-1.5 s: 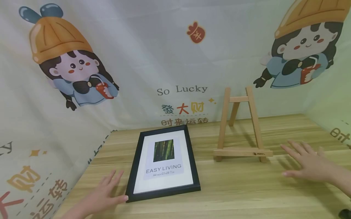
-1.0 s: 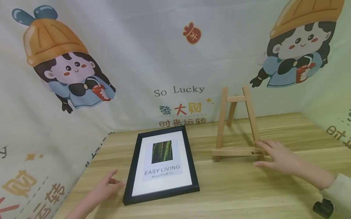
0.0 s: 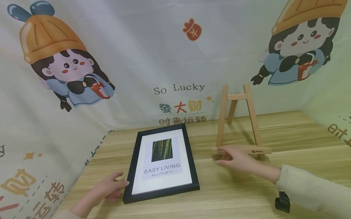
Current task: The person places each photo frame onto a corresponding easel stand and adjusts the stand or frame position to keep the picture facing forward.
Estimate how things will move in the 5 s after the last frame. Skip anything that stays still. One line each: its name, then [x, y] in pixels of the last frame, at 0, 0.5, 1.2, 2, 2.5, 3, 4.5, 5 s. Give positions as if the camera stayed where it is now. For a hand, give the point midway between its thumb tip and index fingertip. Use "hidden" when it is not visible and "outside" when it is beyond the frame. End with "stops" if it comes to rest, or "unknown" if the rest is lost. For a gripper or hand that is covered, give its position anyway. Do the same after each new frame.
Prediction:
left hand: [125, 173] [128, 175] [129, 177] [131, 180] stops
right hand: [210, 152] [198, 158] [188, 163] [186, 169] [186, 170] [186, 170] [190, 164] [193, 165]

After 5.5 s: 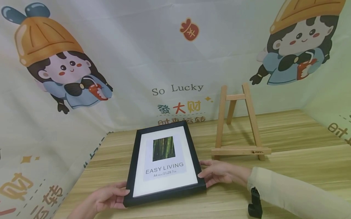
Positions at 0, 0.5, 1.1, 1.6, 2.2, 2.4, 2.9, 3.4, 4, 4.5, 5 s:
black photo frame with bamboo print: [164, 161] [164, 155] [164, 144] [165, 133] [170, 119] [174, 114] [184, 104] [194, 100] [202, 99] [211, 98] [219, 98]
left hand: [131, 182] [129, 179] [131, 173] [132, 164] [137, 153] [140, 149] [149, 141] [159, 137] [167, 136] [174, 135] [181, 134]
right hand: [194, 165] [194, 162] [196, 155] [199, 148] [205, 138] [209, 135] [219, 128] [227, 126] [235, 126] [241, 125] [248, 126]

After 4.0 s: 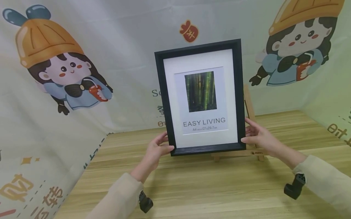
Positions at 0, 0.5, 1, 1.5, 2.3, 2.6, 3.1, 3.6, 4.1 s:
black photo frame with bamboo print: [202, 100] [211, 99] [218, 99] [227, 99] [234, 99] stops
left hand: [167, 137] [174, 136] [180, 135] [188, 135] [195, 134] stops
right hand: [234, 126] [241, 126] [248, 127] [256, 127] [264, 128] stops

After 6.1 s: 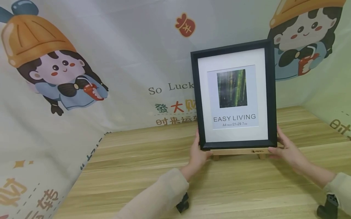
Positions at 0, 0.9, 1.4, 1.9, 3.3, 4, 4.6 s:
black photo frame with bamboo print: [233, 96] [232, 97] [229, 96] [224, 97] [204, 99] [200, 99] [198, 99]
small wooden easel stand: [241, 151] [240, 151] [237, 151] [231, 150] [213, 151] [209, 150] [207, 151]
left hand: [198, 139] [199, 138] [196, 138] [191, 138] [175, 140] [172, 141] [170, 141]
right hand: [262, 133] [260, 134] [256, 133] [251, 133] [231, 133] [228, 132] [226, 132]

